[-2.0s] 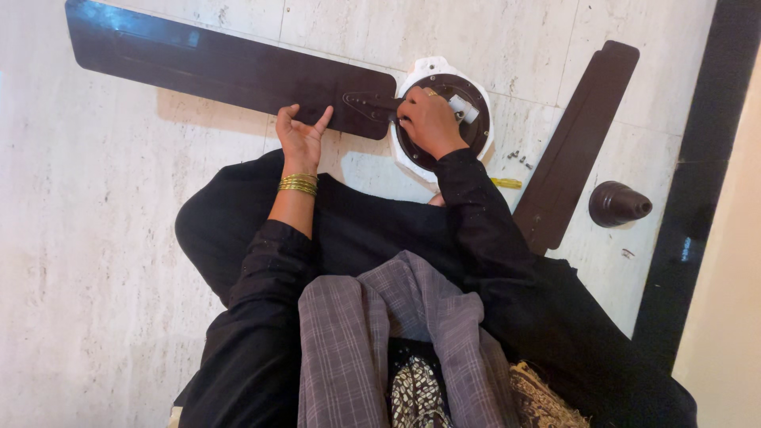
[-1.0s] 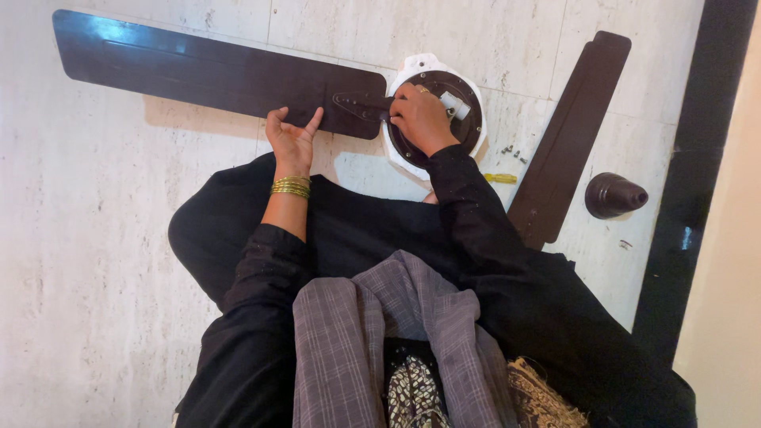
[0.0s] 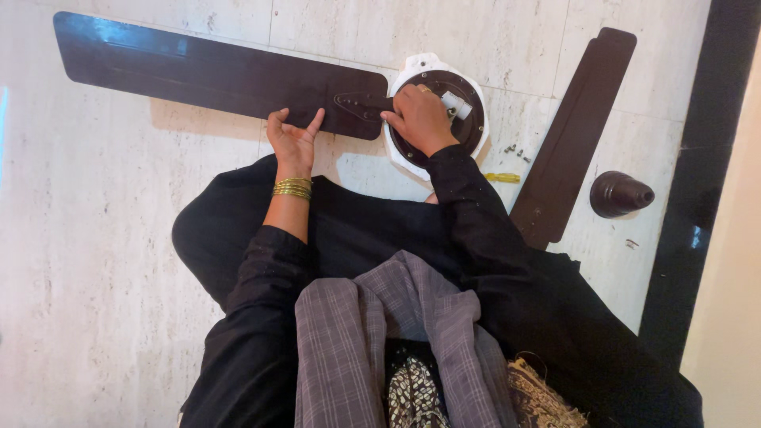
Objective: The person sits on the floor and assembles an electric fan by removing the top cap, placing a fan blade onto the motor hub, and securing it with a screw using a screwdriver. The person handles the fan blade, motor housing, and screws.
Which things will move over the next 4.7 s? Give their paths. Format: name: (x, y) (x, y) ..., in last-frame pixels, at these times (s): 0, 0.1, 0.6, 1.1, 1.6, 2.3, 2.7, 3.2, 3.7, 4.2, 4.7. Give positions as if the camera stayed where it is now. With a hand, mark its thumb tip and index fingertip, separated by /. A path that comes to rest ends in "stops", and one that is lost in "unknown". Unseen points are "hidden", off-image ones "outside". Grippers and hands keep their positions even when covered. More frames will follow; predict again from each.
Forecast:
right hand: (386, 118)/(401, 115) (391, 119)/(399, 112) (395, 125)/(398, 118) (391, 125)/(399, 118) (390, 124)/(398, 117) (397, 105)/(399, 103) stops

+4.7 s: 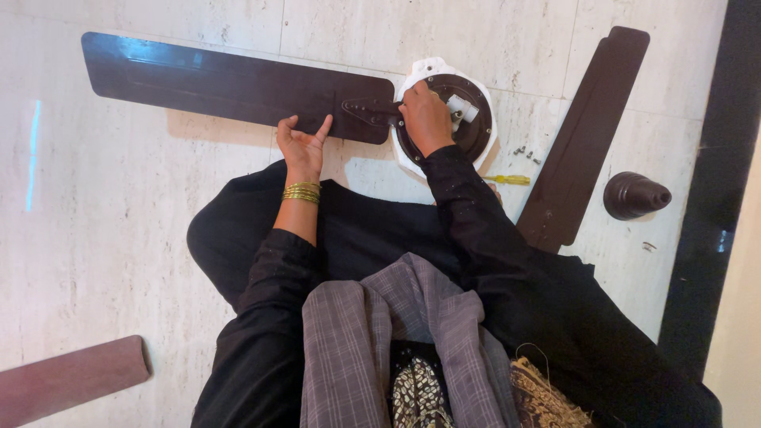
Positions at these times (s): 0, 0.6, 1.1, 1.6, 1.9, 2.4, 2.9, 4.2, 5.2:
dark brown fan blade: (239, 87) (238, 86) (237, 87) (236, 85) (237, 86) (236, 85) (242, 88) (267, 55) (267, 55)
left hand: (294, 116)/(293, 117) (294, 115)/(293, 117) (293, 116)/(293, 118) (293, 116)/(293, 117) (294, 116)/(293, 116) (293, 115)/(292, 115) (291, 114)/(292, 112) (474, 348)/(477, 233) (564, 422)/(590, 403)
right hand: (400, 110)/(408, 105) (401, 109)/(407, 105) (402, 122)/(403, 114) (397, 126)/(405, 122) (399, 122)/(404, 115) (394, 124)/(406, 121) (393, 96)/(401, 102) (390, 93)/(397, 79) (391, 96)/(399, 82)

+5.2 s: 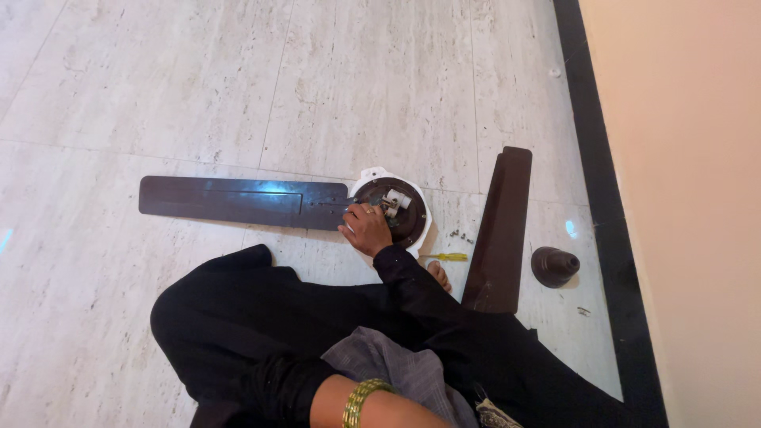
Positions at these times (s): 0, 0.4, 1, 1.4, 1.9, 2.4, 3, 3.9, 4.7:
dark brown fan blade: (244, 201) (249, 204) (264, 214) stops
yellow-handled screwdriver: (446, 257) (446, 257) (446, 257) (446, 257) (444, 263) (407, 207) (334, 207) stops
left hand: outside (443, 320)/(429, 302) outside/(464, 427) (447, 334)/(440, 328) (309, 242)/(312, 240) (324, 247)/(326, 247) (328, 250)/(328, 251) stops
right hand: (339, 228)/(345, 219) (340, 226)/(348, 224) (472, 165)/(473, 175) (484, 251)/(482, 249) (459, 270)/(458, 265) (455, 204)/(456, 197) (368, 205)/(367, 196) (360, 207)/(356, 194) (353, 207)/(363, 203)

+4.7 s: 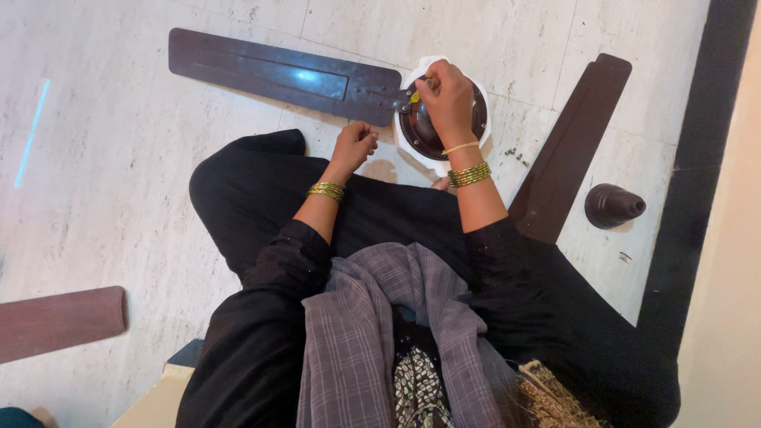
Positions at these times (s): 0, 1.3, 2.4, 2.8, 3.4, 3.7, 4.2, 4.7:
yellow-handled screwdriver: (415, 96) (448, 131) (474, 86) (480, 72) (482, 71) (485, 76) (479, 81) (482, 73)
small metal screw: (404, 108) hidden (442, 108) (447, 102) stops
left hand: (376, 134)/(376, 135) (426, 276)/(433, 265) (380, 308)/(385, 303) (380, 310)/(385, 306) (379, 311)/(384, 308) (378, 312)/(383, 309) (377, 314)/(382, 311) (372, 316)/(378, 313)
right hand: (415, 83)/(429, 79) (425, 89)/(436, 84) (450, 91)/(453, 84) (455, 88)/(456, 71) (459, 86)/(457, 71) (459, 86)/(464, 80) (449, 90)/(461, 85) (456, 93)/(456, 72)

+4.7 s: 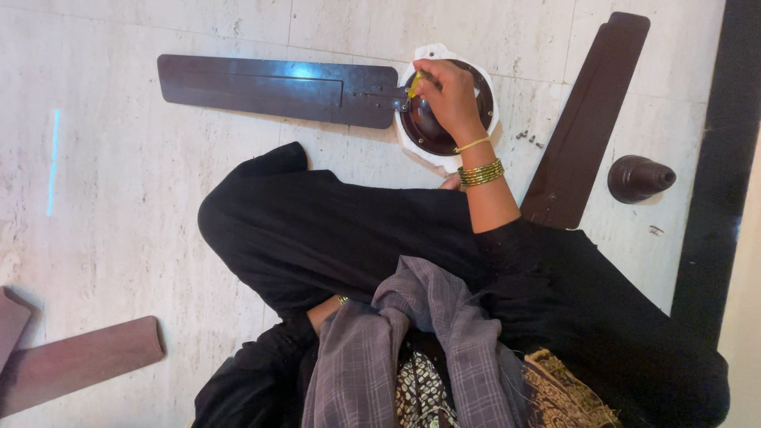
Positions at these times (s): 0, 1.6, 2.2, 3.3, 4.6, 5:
yellow-handled screwdriver: (414, 88) (394, 87) (404, 90) (397, 94) stops
small metal screw: (403, 106) hidden (394, 110) (387, 109) stops
left hand: (367, 316)/(374, 312) outside (309, 129)/(309, 122) (317, 130)/(317, 123) stops
right hand: (420, 86)/(416, 63) (401, 79)/(398, 67) (412, 78)/(409, 66) (400, 81)/(403, 73) (397, 87)/(396, 72) (400, 85)/(394, 68)

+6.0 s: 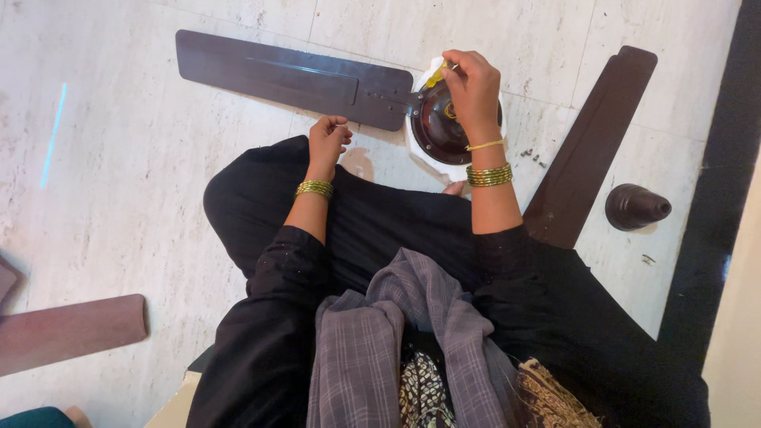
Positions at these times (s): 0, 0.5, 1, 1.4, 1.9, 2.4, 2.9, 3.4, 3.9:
right hand: (444, 72)/(445, 58) (444, 74)/(446, 61) (441, 75)/(443, 60) (444, 75)/(445, 59) (443, 76)/(439, 58) (447, 73)/(443, 56) (452, 72)/(450, 56) (436, 76)/(453, 78) (442, 75)/(439, 58)

